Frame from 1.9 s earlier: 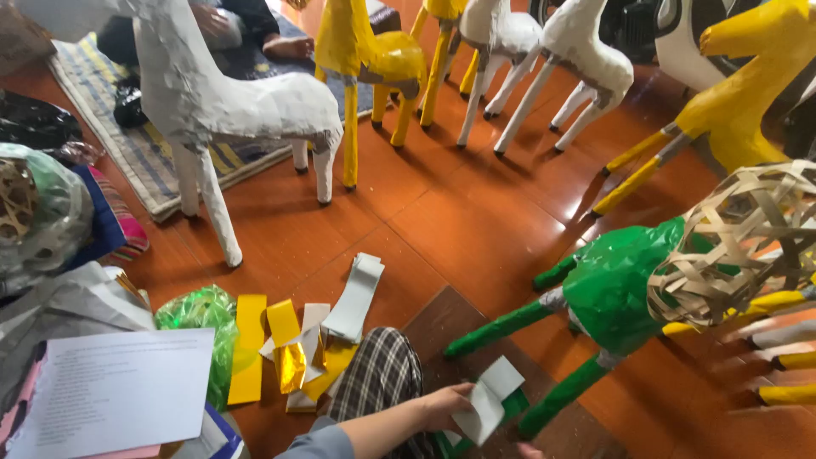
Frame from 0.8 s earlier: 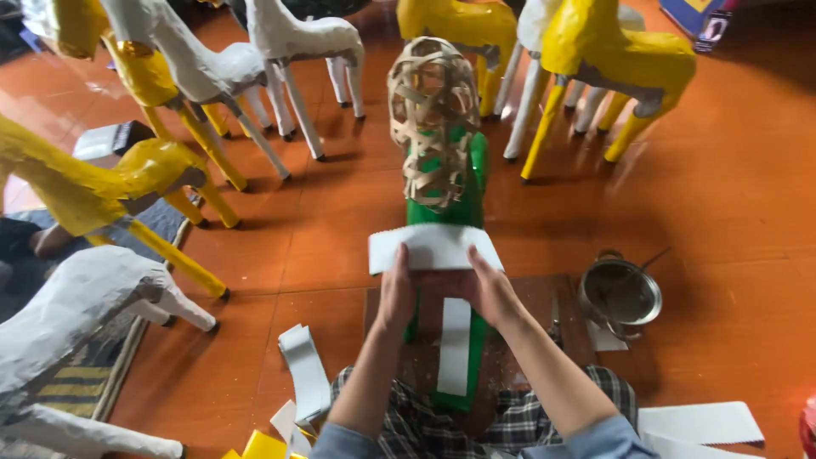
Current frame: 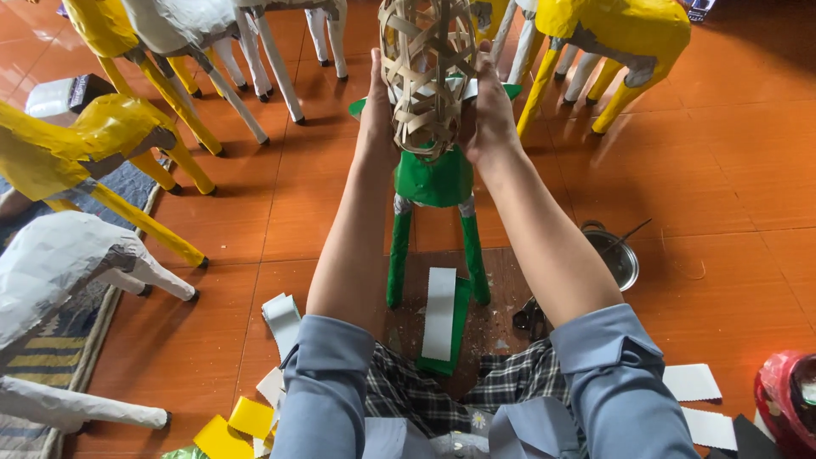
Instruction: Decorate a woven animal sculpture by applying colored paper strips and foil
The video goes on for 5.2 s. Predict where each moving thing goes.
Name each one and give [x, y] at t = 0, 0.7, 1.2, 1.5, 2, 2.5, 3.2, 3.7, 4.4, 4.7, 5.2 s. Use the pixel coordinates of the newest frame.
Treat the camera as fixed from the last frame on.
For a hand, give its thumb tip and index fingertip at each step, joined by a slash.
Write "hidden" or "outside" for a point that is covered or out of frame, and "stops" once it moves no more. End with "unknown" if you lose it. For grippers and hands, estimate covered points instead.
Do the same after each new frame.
green woven bamboo horse sculpture: [431, 134] [436, 207] [440, 259] [440, 258] [435, 256] [432, 262] [429, 256] [436, 261] [431, 254] [430, 248] [432, 240]
white-backed green paper strip: [467, 89] [439, 301] [450, 338] [450, 327] [446, 326] [442, 340] [443, 321] [443, 324] [435, 318] [434, 311] [447, 305]
left hand: [375, 50]/[415, 55] [425, 320]/[420, 303] [402, 362]/[428, 359] [422, 368]/[432, 358] [429, 360]/[440, 372] [417, 344]/[420, 346] [439, 335]/[434, 333] [452, 332]/[427, 316] [442, 320]/[414, 302] [432, 323]/[416, 298] [440, 315]/[417, 290]
right hand: [487, 45]/[487, 50] [478, 321]/[472, 305] [500, 366]/[486, 350] [491, 369]/[484, 340] [466, 370]/[469, 340] [466, 373]/[471, 343] [477, 336]/[468, 318] [465, 338]/[467, 312] [459, 344]/[471, 309] [449, 336]/[453, 303] [450, 324]/[448, 301]

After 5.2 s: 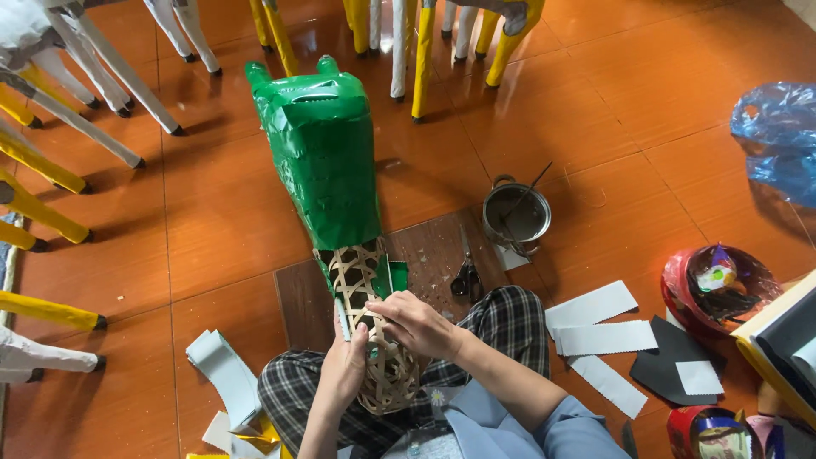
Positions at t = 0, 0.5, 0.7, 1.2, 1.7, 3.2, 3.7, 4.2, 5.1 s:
green woven bamboo horse sculpture: [347, 240] [345, 238] [345, 237] [346, 233] [339, 231] [324, 149] [333, 158] [350, 159] [333, 169]
white-backed green paper strip: [363, 316] [360, 302] [359, 301] [363, 303] [356, 293] [289, 93] stops
left hand: [365, 322]/[340, 298] [348, 315]/[337, 282] [342, 319]/[330, 284] [349, 313]/[347, 278] [339, 303]/[344, 258] [337, 276]/[314, 247] [336, 277]/[319, 253] [340, 280]/[325, 255] [328, 301]/[292, 274]
right hand: [380, 326]/[370, 305] [374, 322]/[369, 302] [378, 318]/[364, 306] [380, 312]/[365, 309] [368, 305]/[356, 303] [354, 23]/[350, 15] [384, 243]/[386, 215] [399, 246]/[397, 224] [428, 326]/[426, 324]

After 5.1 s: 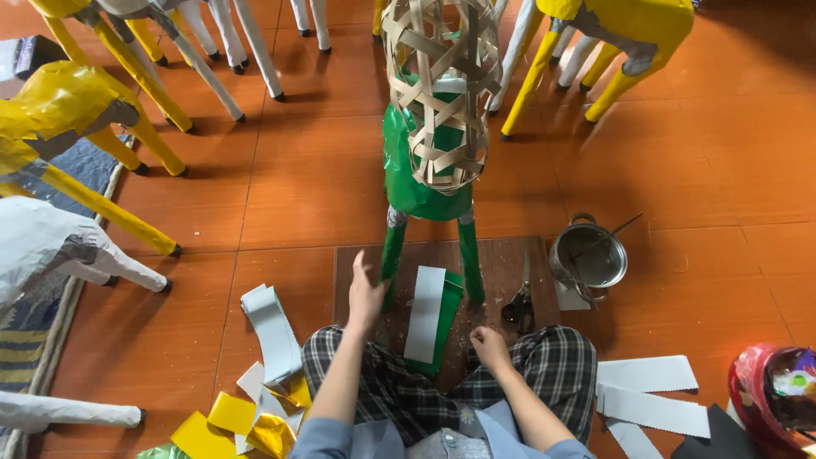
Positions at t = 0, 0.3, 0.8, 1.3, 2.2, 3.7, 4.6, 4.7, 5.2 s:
gold foil sheet: [270, 435] [270, 435] [270, 435] [270, 435] [264, 416] [464, 175] [453, 160] stops
left hand: [387, 284]/[361, 250] [423, 338]/[416, 317] [347, 318]/[340, 310] outside [254, 422]/[257, 427] [333, 125]/[305, 86] [458, 120]/[430, 94] [457, 121]/[429, 93] [442, 117]/[399, 92]
right hand: [468, 336]/[467, 333] [461, 341]/[464, 341] [465, 342]/[466, 345] [460, 351]/[463, 349] [454, 347]/[456, 349] [577, 116]/[586, 97] [483, 120]/[494, 91] [481, 119]/[495, 89] [509, 109]/[505, 77]

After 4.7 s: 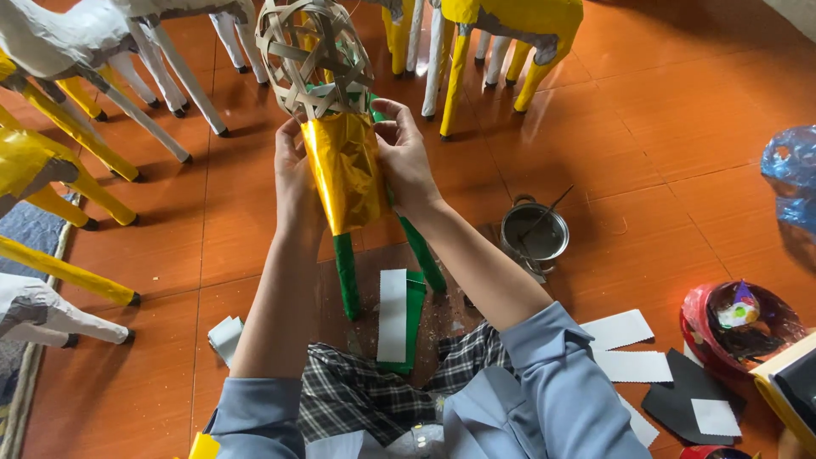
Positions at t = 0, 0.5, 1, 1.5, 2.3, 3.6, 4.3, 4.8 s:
green woven bamboo horse sculpture: [347, 128] [347, 128] [347, 128] [342, 119] [305, 137] [269, 198] [267, 207] [266, 205]
gold foil sheet: [345, 170] [341, 170] [347, 169] [344, 171] [291, 140] [294, 245] [307, 251] [303, 247]
left hand: [334, 134]/[311, 114] [325, 132]/[286, 117] [323, 130]/[274, 112] [316, 107]/[348, 109] [226, 87]/[290, 92] [237, 229]/[271, 195] [262, 264]/[293, 229] [255, 264]/[295, 230]
right hand: [362, 129]/[371, 102] [366, 117]/[369, 92] [369, 120]/[375, 87] [362, 117]/[365, 78] [360, 159]/[346, 139] [328, 269]/[347, 191] [340, 262]/[332, 259] [325, 267]/[318, 260]

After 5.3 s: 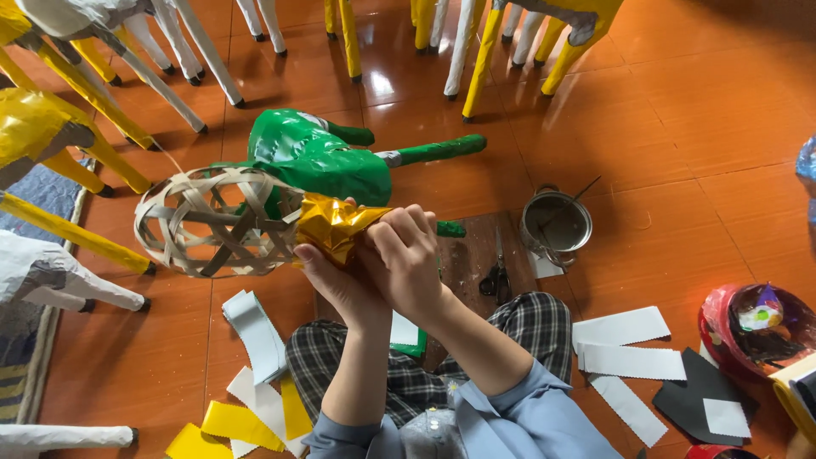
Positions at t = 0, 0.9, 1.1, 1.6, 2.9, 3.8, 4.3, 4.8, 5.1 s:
green woven bamboo horse sculpture: [296, 179] [288, 166] [282, 163] [275, 163] [293, 163] [291, 151] stops
gold foil sheet: [335, 226] [337, 203] [334, 198] [329, 199] [321, 200] [315, 192] stops
left hand: [301, 240]/[331, 207] [291, 204]/[283, 182] [275, 202]/[276, 181] [276, 203]/[276, 176] [278, 214]/[316, 189] [287, 201]/[299, 177] [272, 201]/[287, 174] [276, 206]/[288, 173] [281, 202]/[294, 170]
right hand: [355, 232]/[370, 244] [393, 259]/[361, 256] [375, 231]/[369, 223] [345, 214]/[356, 202] [351, 201]/[358, 199] [344, 203]/[346, 187] [346, 200]/[307, 128] [319, 191]/[298, 133] [323, 192]/[310, 135]

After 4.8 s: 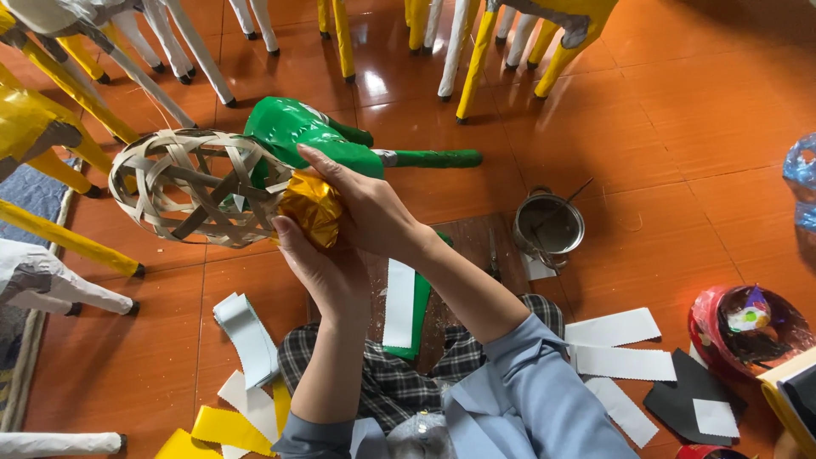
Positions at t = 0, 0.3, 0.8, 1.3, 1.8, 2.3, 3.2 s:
green woven bamboo horse sculpture: [283, 159] [286, 161] [285, 153] [284, 124] [326, 117] [376, 105] [361, 124]
gold foil sheet: [311, 208] [311, 208] [309, 195] [302, 151] [324, 104] [371, 134] [372, 130]
left hand: [276, 221]/[288, 186] [281, 218]/[293, 183] [275, 202]/[284, 170] [256, 143]/[265, 129] [297, 63]/[303, 70] [357, 96]/[328, 87] [314, 87]/[318, 83]
right hand: [319, 205]/[299, 146] [323, 205]/[310, 147] [328, 187]/[316, 140] [336, 174]/[337, 93] [361, 180]/[355, 185] [368, 177]/[372, 181] [375, 207]/[377, 165]

